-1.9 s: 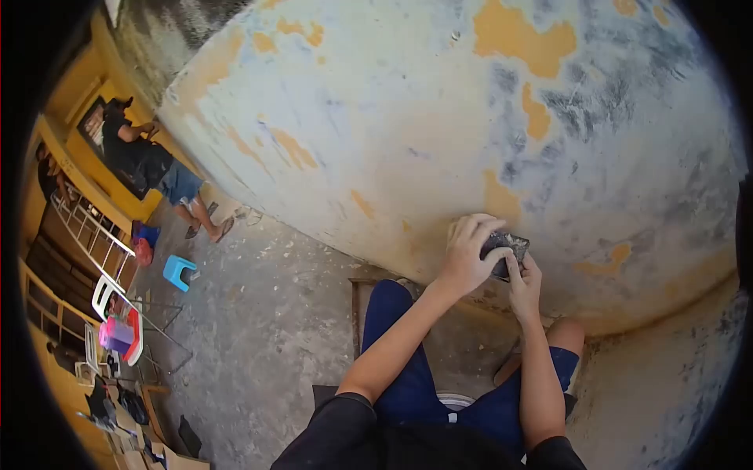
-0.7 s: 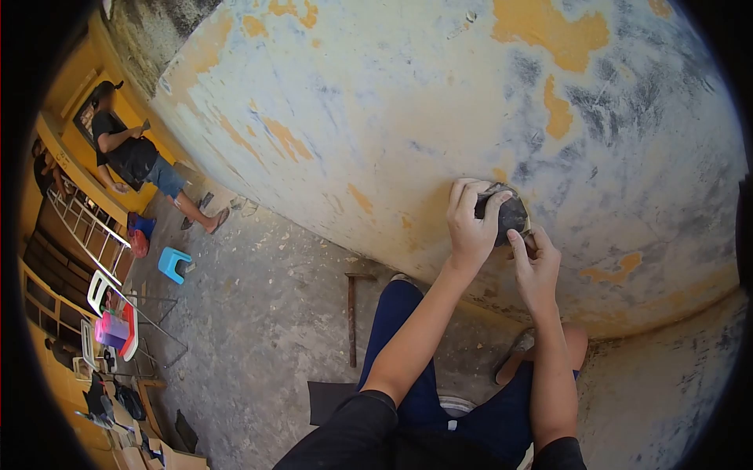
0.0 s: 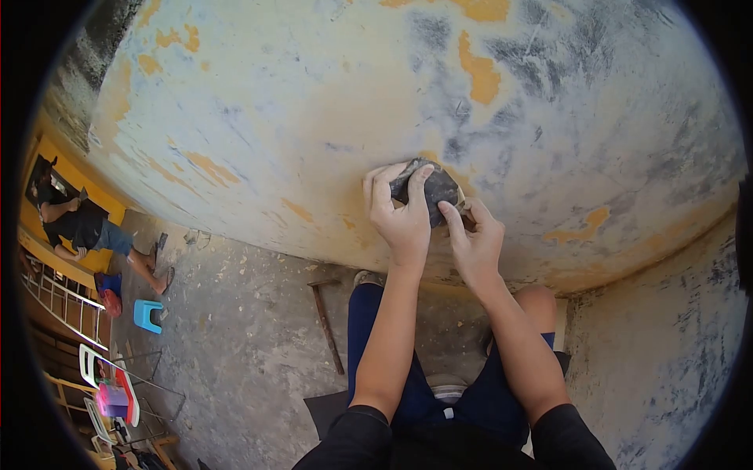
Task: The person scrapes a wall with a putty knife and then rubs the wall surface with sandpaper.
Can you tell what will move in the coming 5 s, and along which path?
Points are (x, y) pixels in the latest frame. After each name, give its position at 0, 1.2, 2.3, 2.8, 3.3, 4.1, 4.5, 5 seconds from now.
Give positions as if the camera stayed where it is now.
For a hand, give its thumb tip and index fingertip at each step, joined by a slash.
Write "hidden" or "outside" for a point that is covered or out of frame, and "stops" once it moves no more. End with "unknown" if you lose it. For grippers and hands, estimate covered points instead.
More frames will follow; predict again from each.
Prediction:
folded dark sandpaper: (432, 190) (435, 186) (442, 182) (450, 192) (453, 195) (444, 181) (451, 184) (452, 197)
left hand: (422, 168)/(406, 169) (419, 162)/(406, 178) (428, 158)/(414, 179) (436, 167)/(420, 192) (435, 169)/(419, 191) (428, 155)/(416, 181) (434, 159)/(422, 184) (438, 170)/(422, 194)
right hand: (442, 206)/(449, 212) (448, 200)/(451, 201) (456, 196)/(459, 197) (461, 205)/(465, 208) (467, 202)/(470, 205) (459, 191)/(464, 192) (466, 194)/(471, 196) (468, 205)/(472, 207)

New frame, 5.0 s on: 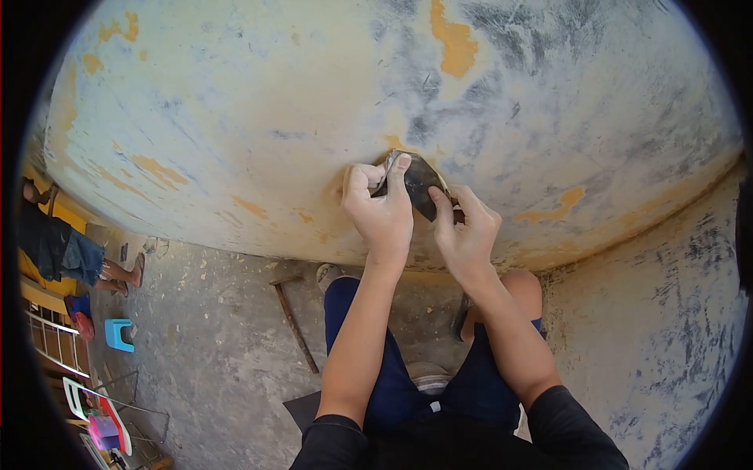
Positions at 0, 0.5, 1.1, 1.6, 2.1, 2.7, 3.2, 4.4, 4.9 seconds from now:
folded dark sandpaper: (418, 182) (415, 178) (437, 202) (418, 140) (423, 135) (423, 141) (444, 138) (521, 140) (544, 50)
left hand: (401, 153)/(383, 181) (401, 155)/(382, 182) (432, 191)/(401, 184) (389, 178)/(294, 159) (392, 186)/(293, 155) unknown
right hand: (435, 190)/(440, 192) (434, 186)/(439, 189) (435, 214)/(437, 196) (438, 149)/(433, 133) (439, 152)/(425, 132) (437, 154)/(426, 141) (450, 155)/(451, 139) (482, 145)/(494, 112) (504, 77)/(500, 29)

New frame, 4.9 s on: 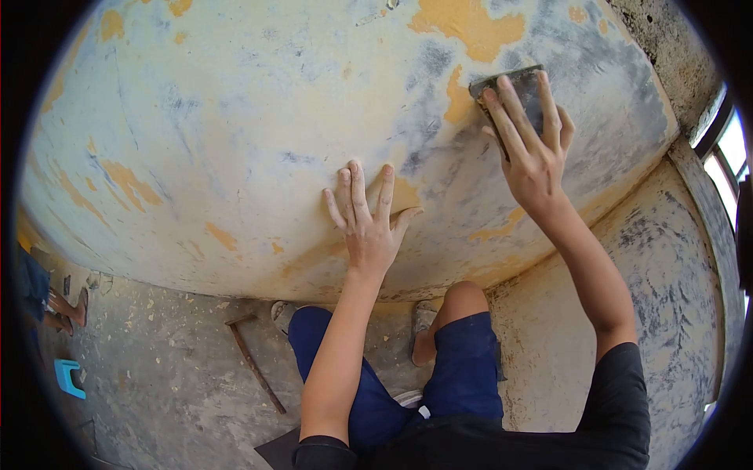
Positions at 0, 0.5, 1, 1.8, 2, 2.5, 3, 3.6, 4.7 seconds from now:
folded dark sandpaper: (513, 108) (526, 87) (509, 60) (515, 54) (497, 38) (509, 52) (510, 57) (518, 57) (468, 9)
left hand: (420, 211)/(386, 166) (415, 212)/(386, 172) (417, 213)/(385, 179) (411, 180)/(358, 147) (405, 105)/(335, 71) (370, 89)/(315, 56) unknown
right hand: (483, 125)/(487, 93) (526, 102)/(494, 67) (487, 80)/(467, 48) (480, 87)/(473, 46) (472, 77)/(456, 41) (484, 83)/(469, 51) (492, 86)/(467, 49) (495, 86)/(472, 48) (454, 47)/(418, 6)

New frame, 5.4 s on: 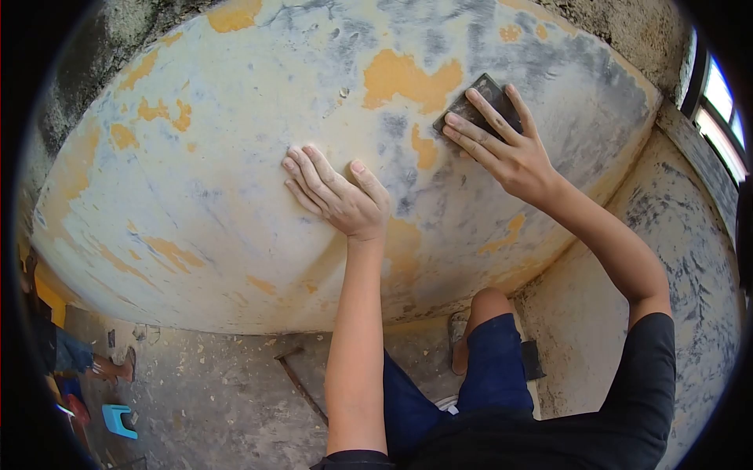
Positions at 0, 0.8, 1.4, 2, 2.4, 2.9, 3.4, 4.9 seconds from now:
folded dark sandpaper: (482, 117) (469, 145) (397, 124) (448, 149) (443, 152) (441, 148) (424, 154) (444, 148)
left hand: (353, 160)/(304, 144) (353, 163)/(304, 146) (352, 162)/(304, 147) (354, 161)/(305, 146) (354, 162)/(305, 147) (355, 162)/(305, 146) (354, 161)/(305, 146) (408, 118)/(399, 118)
right hand: (471, 143)/(443, 124) (483, 156)/(453, 133) (413, 140)/(380, 103) (457, 160)/(428, 123) (457, 163)/(430, 126) (455, 158)/(432, 123) (442, 167)/(422, 130) (450, 154)/(438, 157)

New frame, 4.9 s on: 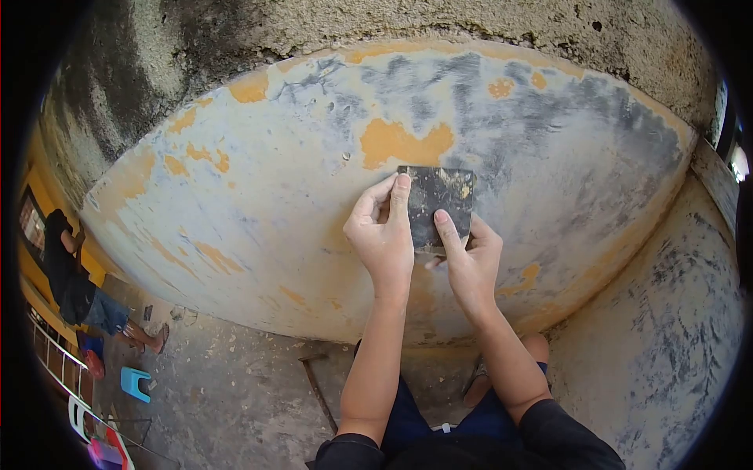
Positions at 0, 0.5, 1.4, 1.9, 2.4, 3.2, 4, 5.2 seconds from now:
folded dark sandpaper: (437, 207) (433, 205) (438, 213) (429, 199) (427, 202) (443, 228) (429, 250) (411, 173)
left hand: (402, 179)/(398, 176) (400, 174)/(396, 177) (407, 177)/(391, 186) (394, 161)/(371, 174) (390, 160)/(366, 176) (418, 215)/(394, 195) (432, 247)/(423, 233) (392, 148)/(385, 155)
right hand: (439, 214)/(433, 214) (433, 216)/(425, 212) (441, 220)/(433, 219) (429, 205)/(421, 205) (430, 210)/(422, 210) (453, 240)/(456, 223) (445, 263)/(445, 251) (518, 213)/(541, 188)

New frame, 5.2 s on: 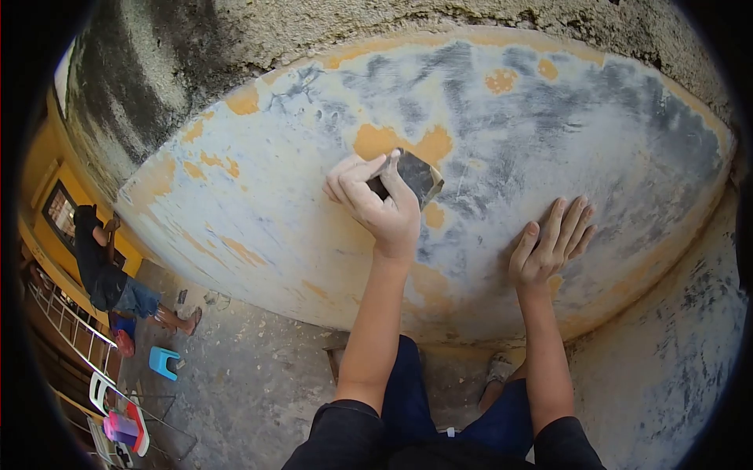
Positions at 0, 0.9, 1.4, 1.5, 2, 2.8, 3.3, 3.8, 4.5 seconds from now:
folded dark sandpaper: (409, 180) (406, 182) (413, 208) (408, 182) (414, 160) (429, 167) (430, 167) (433, 197) (441, 161)
left hand: (390, 153)/(380, 162) (389, 152)/(378, 161) (394, 182)/(383, 190) (388, 152)/(376, 160) (395, 131)/(384, 140) (416, 141)/(402, 145) (412, 140)/(403, 145) (419, 170)/(409, 177) (427, 137)/(415, 139)

